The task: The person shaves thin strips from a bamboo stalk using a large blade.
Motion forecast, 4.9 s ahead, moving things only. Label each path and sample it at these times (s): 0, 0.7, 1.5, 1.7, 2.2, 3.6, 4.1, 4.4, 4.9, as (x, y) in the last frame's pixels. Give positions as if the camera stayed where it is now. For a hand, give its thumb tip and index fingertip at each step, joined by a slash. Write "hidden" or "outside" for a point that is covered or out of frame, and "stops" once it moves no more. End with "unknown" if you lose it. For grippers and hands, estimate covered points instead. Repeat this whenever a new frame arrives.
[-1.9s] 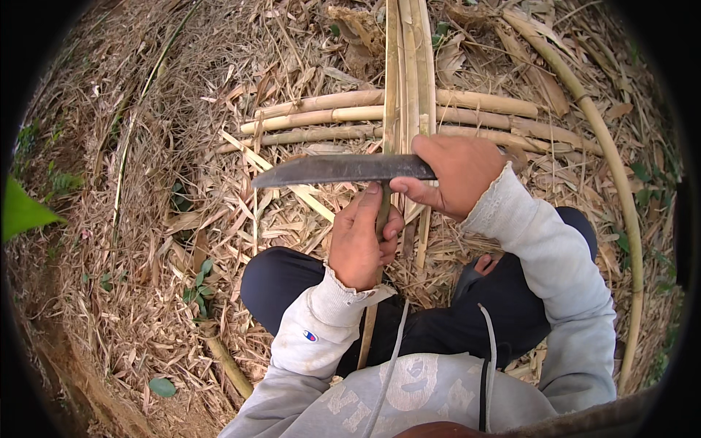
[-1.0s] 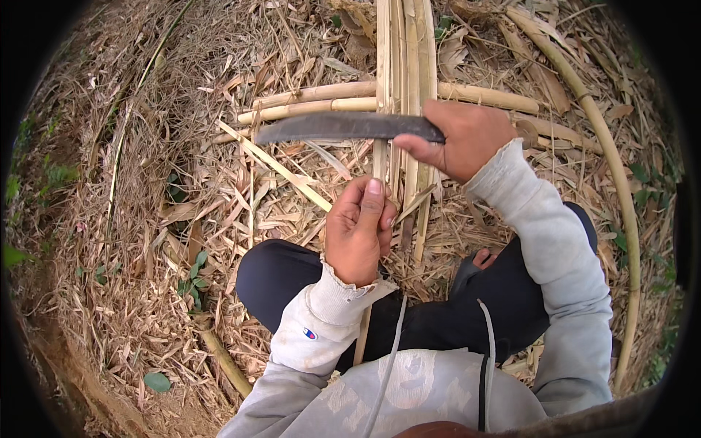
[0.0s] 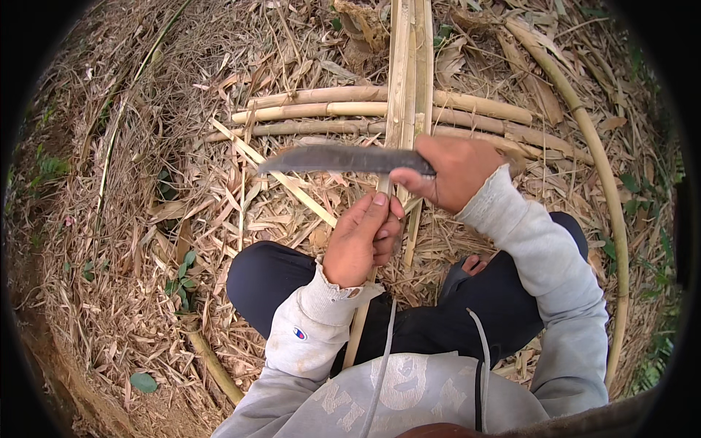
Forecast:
machete with wooden handle: (372, 160) (370, 155) (370, 162) (371, 174) (367, 214) (466, 105) (464, 103) (415, 116) (372, 206)
long split bamboo strip: (392, 138) (382, 134) (384, 141) (379, 149) (381, 171) (422, 171) (427, 148) (407, 151) (397, 163)
left hand: (378, 197)/(396, 213) (376, 198)/(391, 214) (375, 206)/(389, 221) (374, 206)/(388, 217) (371, 208)/(387, 224) (571, 404)/(563, 426) (420, 165)/(434, 184) (397, 162)/(418, 179) (374, 168)/(397, 188)
right hand: (394, 186)/(435, 167) (389, 186)/(430, 162) (388, 202)/(430, 174) (390, 206)/(431, 174) (387, 205)/(428, 174) (437, 136)/(444, 164) (442, 133)/(438, 162) (427, 164)/(440, 166) (392, 231)/(432, 187)

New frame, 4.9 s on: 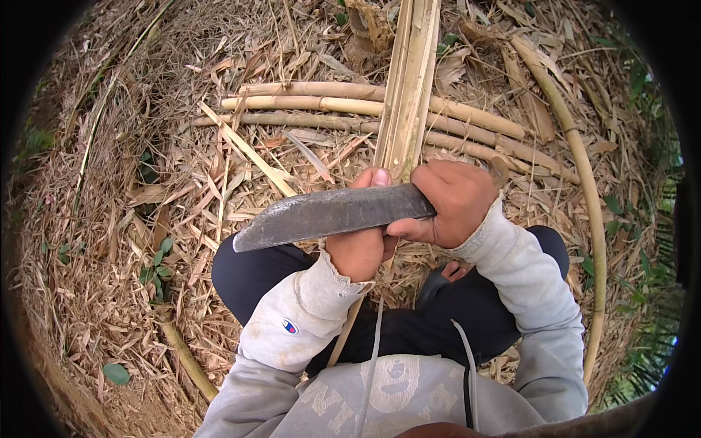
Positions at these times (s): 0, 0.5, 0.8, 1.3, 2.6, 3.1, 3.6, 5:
machete with wooden handle: (367, 208) (370, 189) (414, 109) (376, 179) (383, 188) (404, 175) (394, 171) (401, 141)
long split bamboo strip: (398, 166) (393, 161) (389, 161) (387, 151) (403, 155) (398, 148) (399, 145) (368, 168)
left hand: (375, 169)/(394, 192) (377, 179)/(389, 191) (376, 175)/(392, 199) (367, 189)/(383, 213) (386, 203)/(393, 232) (382, 207)/(390, 231) (381, 224)/(382, 247) (369, 209)/(381, 211)
right hand: (386, 235)/(429, 193) (391, 216)/(434, 184) (419, 160)/(455, 155) (398, 190)/(436, 165) (406, 187)/(447, 168) (418, 182)/(458, 155) (407, 184)/(446, 157) (394, 158)/(390, 154)

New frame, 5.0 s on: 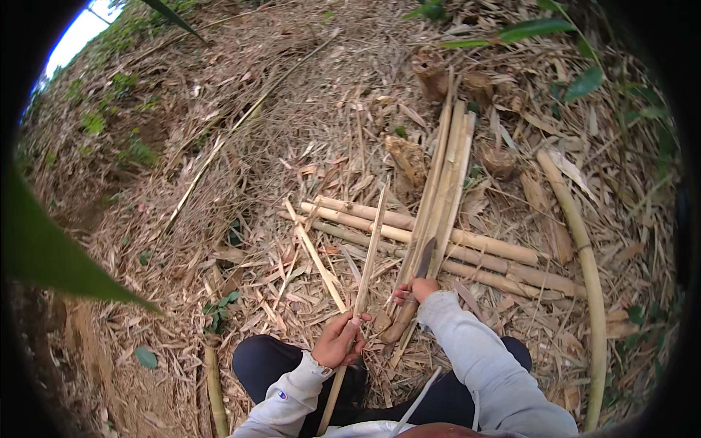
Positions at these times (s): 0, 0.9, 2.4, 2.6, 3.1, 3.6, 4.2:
machete with wooden handle: (423, 269) (392, 295) (333, 389) (341, 376) (331, 382) (330, 371) (331, 376)
long split bamboo strip: (363, 293) (331, 281) (335, 369) (329, 364) (337, 366) (325, 360) (339, 360)
left hand: (354, 318)/(367, 321) (325, 293)/(336, 310) (326, 393)/(336, 399) (324, 387)/(335, 393) (331, 389)/(340, 398) (320, 376)/(332, 389) (334, 381)/(342, 391)
right hand: (413, 283)/(413, 278) (390, 308)/(384, 304) (351, 396)/(361, 375) (361, 387)/(373, 369) (350, 394)/(364, 376) (347, 388)/(365, 379) (349, 388)/(366, 374)

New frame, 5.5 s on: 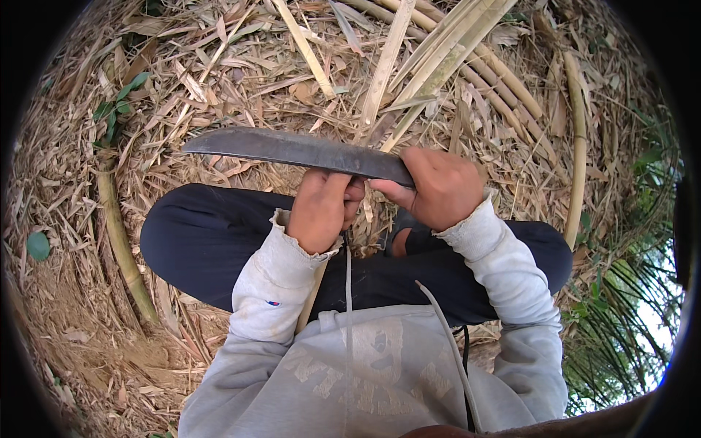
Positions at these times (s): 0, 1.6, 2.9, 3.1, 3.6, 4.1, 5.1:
machete with wooden handle: (334, 157) (355, 151) (333, 159) (345, 161) (328, 153) (364, 153) (319, 101)
long split bamboo strip: (367, 120) (366, 128) (355, 132) (358, 133) (350, 128) (381, 130) (378, 77)
left hand: (349, 156)/(350, 190) (350, 160)/(361, 180) (345, 157)/(351, 186) (348, 162)/(359, 186) (335, 159)/(349, 178) (365, 167)/(374, 183) (366, 119)/(381, 136)
right hand: (377, 188)/(414, 169) (392, 172)/(425, 149) (373, 181)/(405, 159) (384, 178)/(414, 151) (376, 181)/(407, 161) (404, 170)/(429, 137) (392, 149)/(422, 131)

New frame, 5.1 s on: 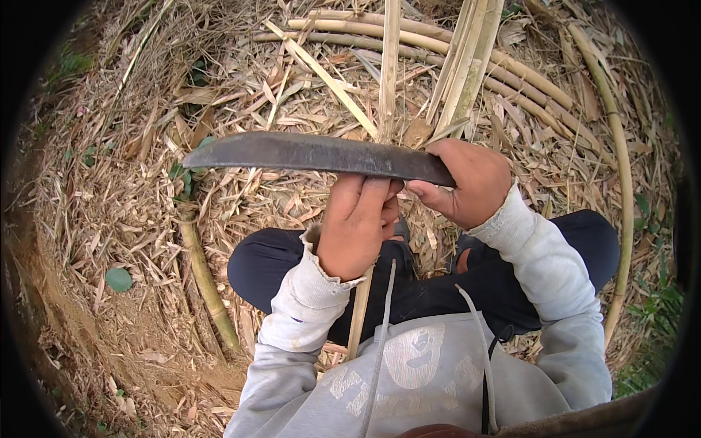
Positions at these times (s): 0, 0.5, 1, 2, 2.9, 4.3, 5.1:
machete with wooden handle: (350, 157) (392, 154) (392, 160) hidden (552, 39) (487, 23) (562, 10)
long split bamboo strip: (386, 129) (421, 134) (423, 134) (337, 170) (500, 101) (463, 84) (457, 90)
left hand: (384, 165)/(402, 174) (412, 166)/(418, 186) (419, 174)/(426, 191) (334, 210)/(352, 224) (485, 109)/(510, 142) (445, 124)/(450, 166) (445, 134)/(450, 170)
right hand: (414, 182)/(438, 161) (425, 177)/(450, 158) (426, 180)/(451, 150) (666, 153)/(649, 164) (532, 55)/(534, 73) (539, 45)/(533, 75) (576, 41)/(563, 66)

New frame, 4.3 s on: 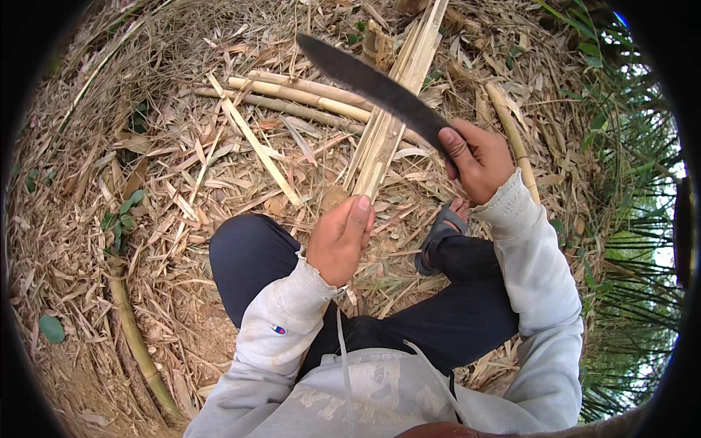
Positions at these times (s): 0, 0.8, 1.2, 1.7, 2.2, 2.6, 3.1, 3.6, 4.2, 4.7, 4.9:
machete with wooden handle: (407, 107) (476, 89) (495, 81) (429, 101) (410, 122) (398, 145) (460, 101) (420, 110) (421, 121) (401, 157) (460, 112)
long split bamboo strip: (380, 162) (375, 168) (372, 170) (367, 167) (374, 178) (369, 179) (374, 184) (372, 177) (369, 181) stops
left hand: (363, 198)/(367, 231) (363, 206)/(367, 235) (360, 207)/(363, 241) (351, 210)/(357, 241) (355, 219)/(359, 250) (354, 223)/(357, 255) (356, 226)/(357, 255) (358, 224)/(359, 255) (356, 222)/(357, 252) stops
right hand: (448, 125)/(441, 148) (482, 116)/(469, 137) (489, 127)/(478, 153) (475, 130)/(470, 158) (453, 154)/(452, 163) (443, 161)/(450, 170) (454, 150)/(454, 166) (461, 141)/(452, 162) (457, 155)/(459, 180) (441, 170)/(447, 179) (457, 156)/(451, 178)

